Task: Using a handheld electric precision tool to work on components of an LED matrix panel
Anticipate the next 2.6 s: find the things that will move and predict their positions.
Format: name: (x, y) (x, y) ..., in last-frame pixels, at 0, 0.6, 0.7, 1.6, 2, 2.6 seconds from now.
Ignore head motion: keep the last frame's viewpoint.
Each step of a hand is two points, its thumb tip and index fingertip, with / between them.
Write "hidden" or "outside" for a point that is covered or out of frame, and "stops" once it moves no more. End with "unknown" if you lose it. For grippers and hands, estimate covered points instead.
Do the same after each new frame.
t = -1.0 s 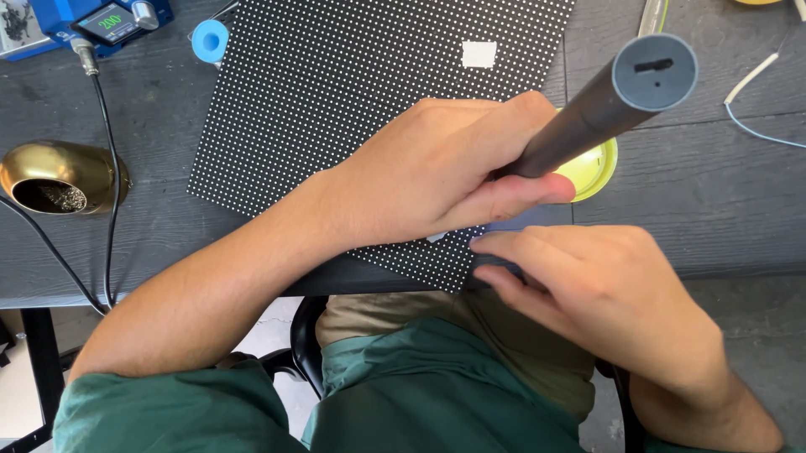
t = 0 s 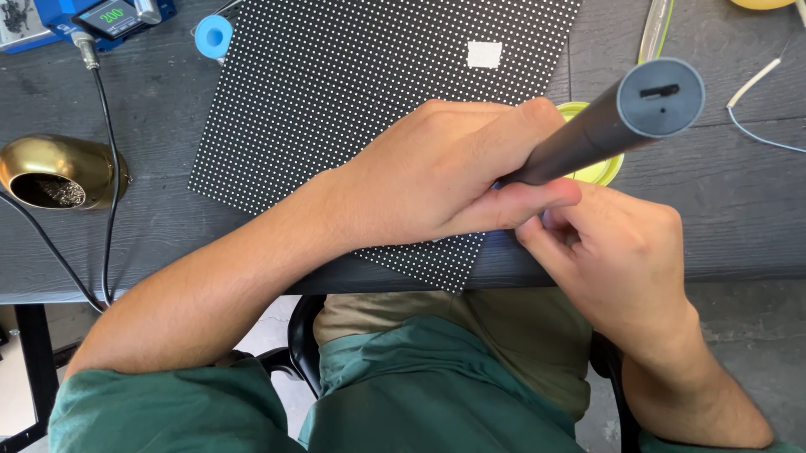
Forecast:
dark gray electric screwdriver: (592, 135) (584, 135) (583, 135) (492, 64) (501, 58) (513, 50)
left hand: (567, 196)/(549, 151) (567, 199)/(534, 153) (566, 199)/(534, 153) (542, 131)/(532, 129) (539, 109)/(525, 96) (542, 115)/(538, 91)
right hand: (525, 199)/(566, 243) (511, 198)/(555, 241) (511, 198)/(554, 240) (506, 197)/(506, 193) (499, 198)/(507, 194) (571, 168)/(566, 159)

